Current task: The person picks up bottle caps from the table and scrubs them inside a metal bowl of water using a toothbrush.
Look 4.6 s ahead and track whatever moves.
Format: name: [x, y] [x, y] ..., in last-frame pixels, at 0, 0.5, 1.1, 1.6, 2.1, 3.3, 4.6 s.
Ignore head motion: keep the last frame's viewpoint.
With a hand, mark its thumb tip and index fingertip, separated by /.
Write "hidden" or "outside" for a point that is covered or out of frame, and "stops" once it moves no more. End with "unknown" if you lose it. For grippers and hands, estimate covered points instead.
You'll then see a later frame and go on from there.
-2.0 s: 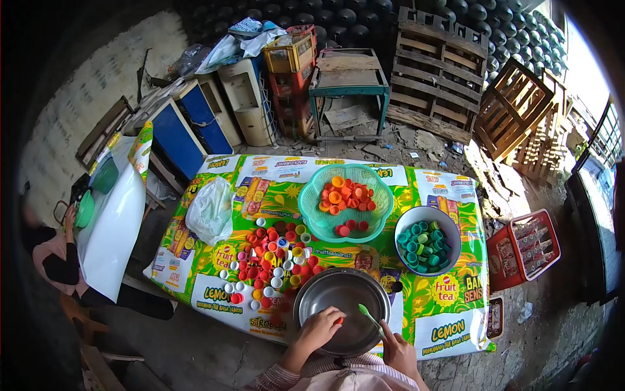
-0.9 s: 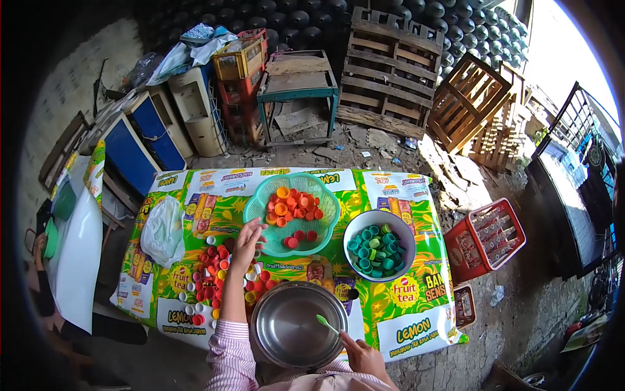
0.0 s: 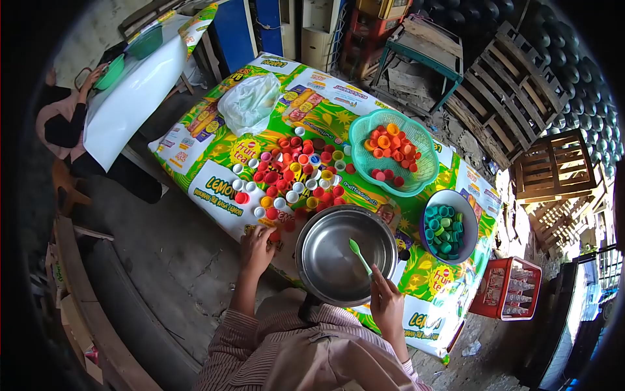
green toothbrush: [363, 260] [381, 261] [384, 273] [383, 276] [382, 277] [442, 284] [362, 272]
orange bottle cap: [274, 236] [284, 223] [348, 251] [348, 252] [346, 255] [359, 260] [353, 255]
left hand: [276, 246]/[273, 228] [288, 231]/[283, 218] [346, 260]/[358, 229] [345, 258]/[354, 244] [347, 261]/[352, 246] [355, 267]/[357, 217] [350, 262]/[341, 211]
right hand: [375, 285]/[376, 266] [388, 289]/[391, 272] [387, 299]/[394, 282] [386, 301]/[392, 284] [384, 303]/[392, 286] [426, 293]/[430, 294] [367, 302]/[371, 280]

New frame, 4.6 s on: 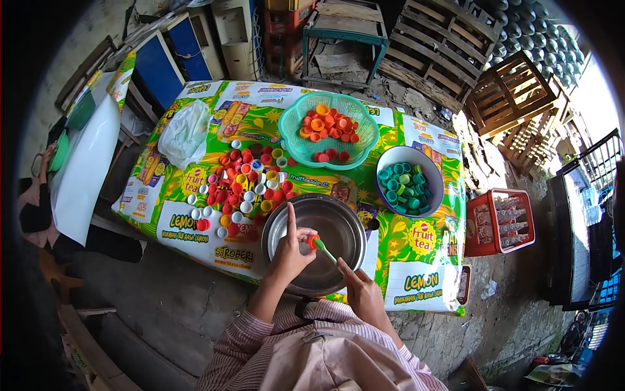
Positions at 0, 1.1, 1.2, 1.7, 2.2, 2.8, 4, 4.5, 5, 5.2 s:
green toothbrush: [330, 255] [329, 254] [336, 249] [334, 246] [336, 247] [338, 242] [346, 245] [333, 250] [339, 244] [332, 253]
left hand: [315, 249]/[286, 203] [313, 246]/[294, 204] [313, 245]/[303, 209] [306, 235]/[318, 228] [309, 237]/[317, 225] [318, 247]/[281, 204] [318, 251]/[282, 210] [300, 234]/[309, 229] [306, 237]/[321, 237] [305, 237]/[317, 235]
right hand: [347, 282]/[341, 260] [347, 279]/[343, 255] [349, 276]/[346, 253] [347, 273]/[345, 251] [348, 273]/[346, 251] [351, 273]/[348, 249] [358, 275]/[351, 250] [348, 278]/[344, 255] [350, 274]/[348, 251] [348, 280]/[343, 258]

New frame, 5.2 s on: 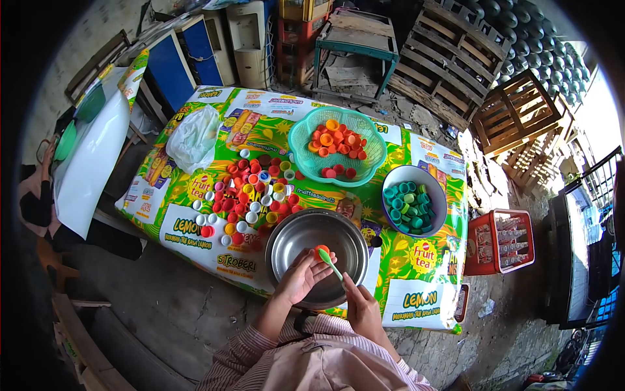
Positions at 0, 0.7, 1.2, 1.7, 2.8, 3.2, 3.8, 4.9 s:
green toothbrush: [335, 269] [348, 268] [343, 271] [341, 278] [347, 268] [344, 272] [344, 265] [362, 268]
orange bottle cap: [321, 252] [318, 267] [305, 273] [314, 157] [306, 152] stops
orange bottle cap: hidden hidden hidden hidden hidden [236, 181] [228, 192] [318, 250]
left hand: [310, 252]/[321, 251] [319, 271]/[317, 264] [313, 279]/[312, 262] [318, 160]/[311, 135] [237, 232]/[224, 218] [237, 186]/[231, 175] [237, 194]/[223, 191] [321, 257]/[325, 235]
right hand: [349, 296]/[346, 274] [357, 296]/[362, 271] [346, 294]/[356, 274] [347, 298]/[351, 281] [351, 289]/[353, 275] [349, 291]/[352, 277] [349, 289]/[351, 273] [368, 292]/[370, 274]

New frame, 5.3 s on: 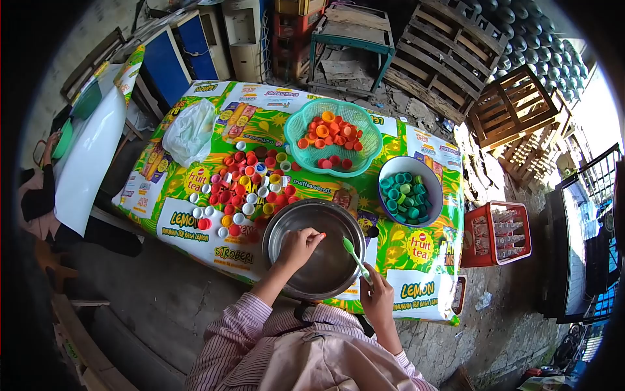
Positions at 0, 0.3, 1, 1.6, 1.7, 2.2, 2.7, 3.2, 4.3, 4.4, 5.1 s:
green toothbrush: [356, 258] [345, 251] [333, 246] [336, 247] [329, 252] [333, 241] [335, 245] [332, 246] [325, 250] [337, 241] [337, 234]
left hand: [325, 240]/[321, 241] [311, 233]/[321, 234] [305, 239]/[315, 239] [304, 237]/[310, 237] [305, 237]/[311, 237] [317, 244]/[321, 239] [311, 240]/[313, 234] [316, 246]/[309, 219] [308, 241]/[279, 207] [305, 238]/[284, 210] [298, 229]/[310, 222]
right hand: [362, 283]/[366, 263] [354, 278]/[355, 255] [344, 274]/[341, 252] [346, 275]/[346, 252] [341, 277]/[340, 253] [348, 270]/[343, 246] [350, 273]/[344, 247] [348, 274]/[342, 249] [346, 273]/[339, 250] [351, 271]/[346, 248] [345, 268]/[345, 241]

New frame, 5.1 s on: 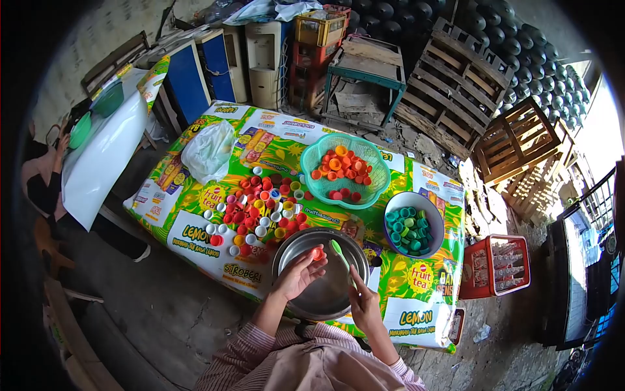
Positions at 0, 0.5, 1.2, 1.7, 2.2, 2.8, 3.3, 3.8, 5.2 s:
green toothbrush: [345, 260] [332, 270] [336, 271] [340, 271] [345, 279] [345, 288] [351, 276] [330, 278] [369, 280]
orange bottle cap: [318, 254] [320, 254] [321, 258] [320, 263] [318, 270] [325, 161] [314, 168] stops
orange bottle cap: hidden hidden hidden hidden hidden hidden hidden [264, 195] [313, 272]
left hand: [309, 253]/[320, 247] [313, 262]/[319, 248] [316, 263]/[322, 252] [316, 265]/[320, 257] [323, 271]/[322, 259] [326, 167]/[324, 158] [245, 195]/[241, 189] [267, 202]/[265, 194] [313, 277]/[313, 258]
right hand: [350, 292]/[352, 266] [342, 298]/[342, 276] [346, 299]/[347, 275] [349, 300]/[349, 277] [350, 305]/[353, 283] [346, 308]/[355, 289] [353, 299]/[359, 275] [328, 295]/[336, 272] [358, 301]/[366, 283]

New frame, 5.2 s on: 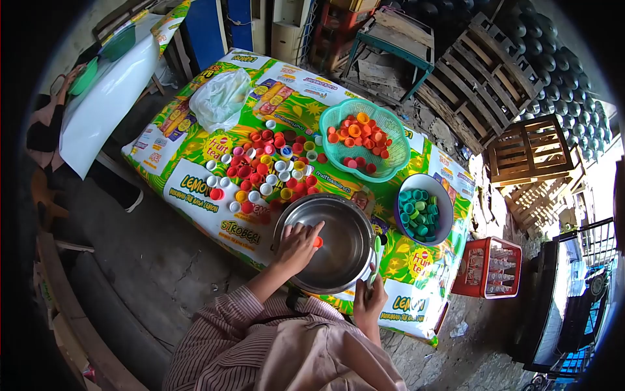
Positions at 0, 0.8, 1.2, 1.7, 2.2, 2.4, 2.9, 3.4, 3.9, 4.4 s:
green toothbrush: [376, 260] [376, 261] [339, 246] [344, 244] [344, 246] [340, 247] [344, 248] [348, 247] [351, 246] [346, 249]
orange bottle cap: [317, 241] [323, 241] [331, 232] [334, 240] stops
left hand: [316, 247]/[320, 227] [325, 245]/[322, 239] [320, 232]/[330, 231] [325, 234]/[331, 236] [325, 237]/[328, 235] [324, 238]/[327, 235] [326, 241]/[326, 238] [328, 245]/[326, 239] [330, 242]/[331, 239] [329, 245]/[327, 243]
right hand: [361, 281]/[372, 263] [364, 284]/[373, 269] [350, 277]/[349, 254] [352, 273]/[353, 252] [351, 273]/[352, 251] [348, 275]/[349, 253] [350, 275]/[353, 253] [353, 276]/[355, 254] [358, 275]/[360, 253] [353, 279]/[356, 256]

